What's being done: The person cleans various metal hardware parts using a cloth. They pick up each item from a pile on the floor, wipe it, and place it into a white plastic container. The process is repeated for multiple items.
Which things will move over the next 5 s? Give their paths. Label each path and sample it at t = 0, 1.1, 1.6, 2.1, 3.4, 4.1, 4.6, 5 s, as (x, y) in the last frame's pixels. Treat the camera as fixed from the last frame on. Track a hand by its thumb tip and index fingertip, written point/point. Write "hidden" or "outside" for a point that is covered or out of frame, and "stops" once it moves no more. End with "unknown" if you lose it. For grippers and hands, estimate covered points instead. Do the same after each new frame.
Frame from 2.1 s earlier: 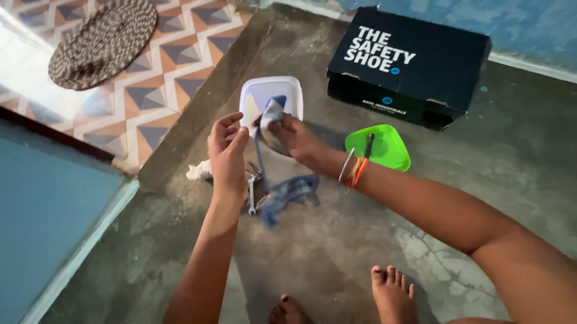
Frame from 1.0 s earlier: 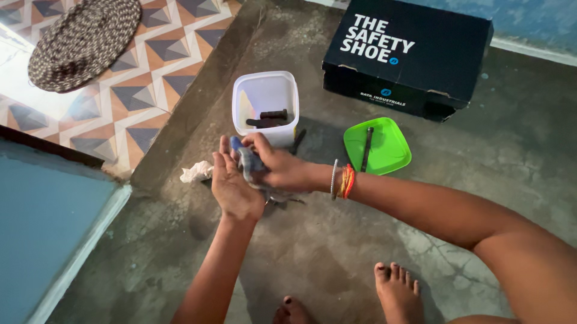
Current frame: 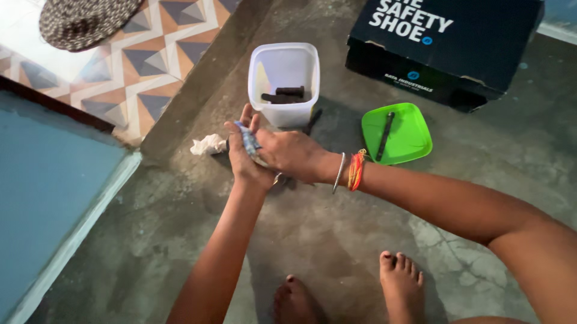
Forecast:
blue and grey checked cloth: (251, 144) (261, 135) (286, 151) (256, 108) (287, 158) (288, 159) (269, 142) (270, 111)
left hand: (224, 126)/(246, 110) (269, 150)/(274, 135) (275, 157)/(275, 128) (270, 125)/(265, 115) (255, 122)/(260, 110) (245, 113)/(257, 101) (240, 113)/(260, 101) (239, 105)/(256, 83)
right hand: (262, 151)/(263, 141) (262, 134)/(262, 119) (279, 141)/(271, 137) (261, 122)/(259, 96) (274, 150)/(254, 136) (274, 139)/(263, 134) (270, 137)/(265, 124) (271, 124)/(263, 108)

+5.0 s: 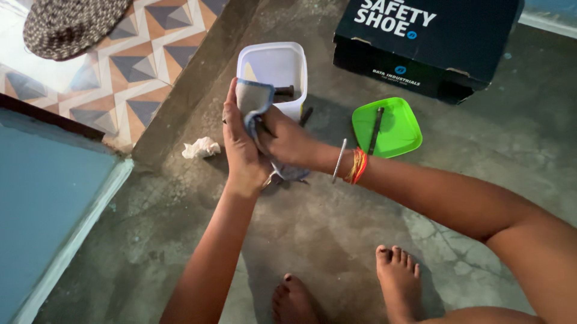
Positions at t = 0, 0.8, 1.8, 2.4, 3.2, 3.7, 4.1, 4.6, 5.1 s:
blue and grey checked cloth: (257, 112) (334, 69) (328, 84) (280, 109) (306, 102) (321, 105) (328, 103) (305, 130) (269, 124)
dark flat metal plate with holes: hidden (277, 71) (284, 95) (280, 98) (274, 101) stops
steel open-ended wrench: (279, 169) (279, 169) (279, 169) (279, 169) (279, 169) (288, 166) (291, 165) (284, 136) hidden
left hand: (224, 108)/(241, 85) (274, 82)/(274, 73) (273, 94)/(282, 92) (245, 119)/(252, 75) (249, 169)/(247, 158) (276, 183)/(273, 172) (274, 178)/(274, 174) (281, 149)/(282, 152) (305, 156)/(309, 148)
right hand: (259, 125)/(250, 110) (339, 50)/(330, 57) (328, 77)/(327, 79) (292, 98)/(278, 96) (321, 77)/(296, 86) (332, 76)/(310, 87) (339, 77)/(319, 86) (307, 111)/(299, 123) (277, 81)/(274, 102)

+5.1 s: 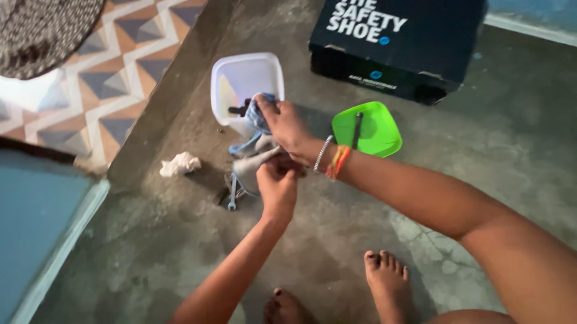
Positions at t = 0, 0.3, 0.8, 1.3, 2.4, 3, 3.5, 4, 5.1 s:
blue and grey checked cloth: (255, 140) (240, 127) (223, 112) (250, 134) (268, 169) (318, 125) (327, 126) (331, 127) (382, 122)
steel open-ended wrench: hidden hidden hidden hidden (221, 141) (265, 80) (262, 88) (258, 98) (258, 98)
long dark metal rod tool: (281, 138) (281, 138) (281, 138) (281, 138) (281, 138) (281, 138) (281, 138) (281, 138) (295, 119)
left hand: (294, 170)/(298, 162) (275, 158)/(275, 151) (262, 151)/(259, 145) (228, 136)/(236, 136) (159, 118)/(187, 114) (259, 84)/(263, 83) (257, 95)/(258, 95) (244, 86)/(257, 83) (302, 137)/(300, 128)
right hand: (261, 97)/(259, 118) (246, 98)/(238, 104) (228, 108)/(238, 101) (240, 103)/(239, 124) (258, 153)/(248, 153) (309, 102)/(307, 111) (319, 107)/(316, 116) (324, 103)/(321, 113) (390, 96)/(379, 107)

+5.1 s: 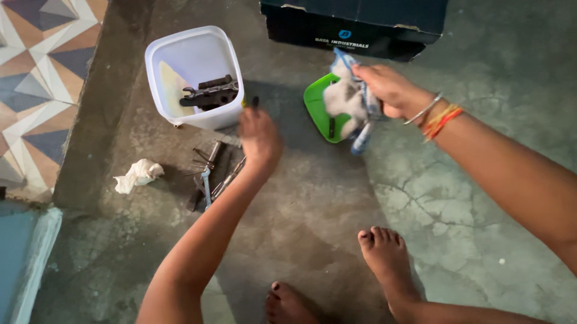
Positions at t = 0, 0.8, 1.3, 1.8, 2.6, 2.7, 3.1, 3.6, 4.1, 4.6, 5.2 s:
blue and grey checked cloth: (350, 99) (278, 58) (245, 153) (186, 181) (210, 181) (212, 173) (210, 68) (210, 172) (204, 176) (197, 187) (214, 179)
long dark metal rod tool: (254, 104) (269, 113) hidden hidden hidden hidden (154, 142) (147, 117) (119, 156) (96, 163) (109, 161)
left hand: (265, 126)/(261, 117) (262, 127)/(261, 111) (220, 162)/(231, 163) (183, 189)/(183, 180) (171, 170)/(183, 185) (178, 171)/(198, 168) (147, 163)/(170, 153) (146, 143)/(147, 135) (99, 153)/(122, 152) (42, 162)/(70, 160) (12, 164)/(35, 171)
right hand: (355, 68)/(344, 81) (287, 110)/(280, 90) (231, 169)/(227, 137) (213, 177)/(193, 168) (212, 172)/(192, 165) (202, 152)/(182, 138) (242, 11)/(211, 22) (178, 140)/(158, 126) (150, 143)/(164, 162) (149, 172)/(144, 173) (176, 145)/(173, 161)

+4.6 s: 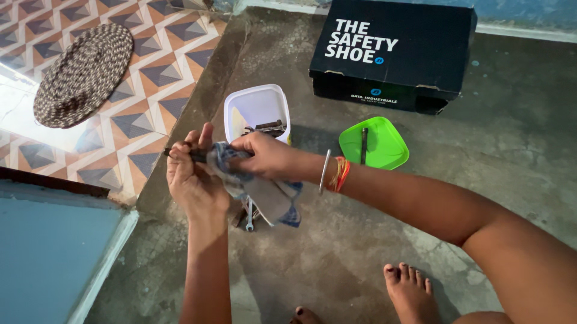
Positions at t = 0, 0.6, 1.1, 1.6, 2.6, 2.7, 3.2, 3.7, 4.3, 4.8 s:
blue and grey checked cloth: (257, 184) (268, 186) (248, 162) (255, 156) (268, 91) (275, 78) (258, 150) (296, 172) (300, 136) (306, 139)
long dark metal rod tool: (198, 157) (202, 160) (209, 156) (205, 151) (265, 76) hidden hidden hidden (260, 112) (264, 123)
left hand: (171, 150)/(185, 152) (151, 153)/(163, 158) (177, 154)/(198, 139) (198, 146)/(211, 145) (254, 97)/(251, 100) (267, 109)/(258, 108) (253, 161)/(257, 153) (266, 170)/(266, 159) (246, 117)/(252, 111) (251, 116)/(253, 118)
right hand: (228, 168)/(224, 169) (245, 156)/(241, 168) (243, 168)/(234, 151) (246, 146)/(243, 141) (256, 98)/(260, 96) (279, 55)/(287, 63) (272, 156)/(260, 145) (277, 132)/(281, 136) (297, 119)/(298, 118) (309, 123)/(310, 125)

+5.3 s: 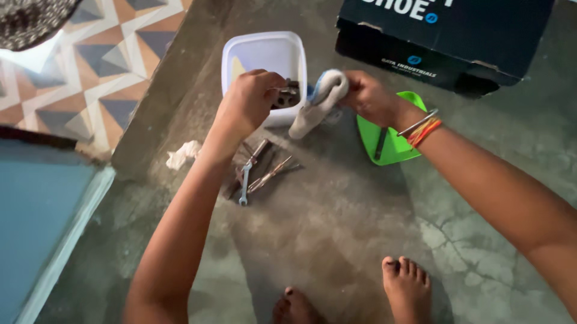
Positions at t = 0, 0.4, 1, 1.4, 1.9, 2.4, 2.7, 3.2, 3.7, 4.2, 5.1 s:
blue and grey checked cloth: (320, 102) (320, 135) (321, 130) (322, 120) (282, 127) (272, 93) (262, 99) (268, 94) (277, 164) (276, 165) (306, 165)
thin shiny metal bit: (270, 175) (270, 175) (275, 172) (251, 146) (273, 94) (267, 64) (272, 87) (280, 126) (248, 123) (215, 119) (243, 147)
left hand: (274, 91)/(282, 84) (252, 142)/(257, 134) (260, 188)/(261, 182) (259, 163)/(258, 160) (285, 146)/(282, 135) (296, 130)/(284, 119) (297, 137)/(294, 134) (281, 136)/(283, 139) (240, 144)/(249, 130) (231, 120)/(247, 101) (195, 96)/(210, 98)
right hand: (338, 105)/(327, 94) (331, 96)/(310, 109) (340, 103)/(319, 102) (342, 97)/(327, 95) (275, 127)/(280, 124) (275, 94)/(273, 97) (273, 65)/(260, 79) (292, 43)/(275, 48) (256, 106)/(257, 76) (253, 150)/(239, 128) (280, 136)/(279, 141)

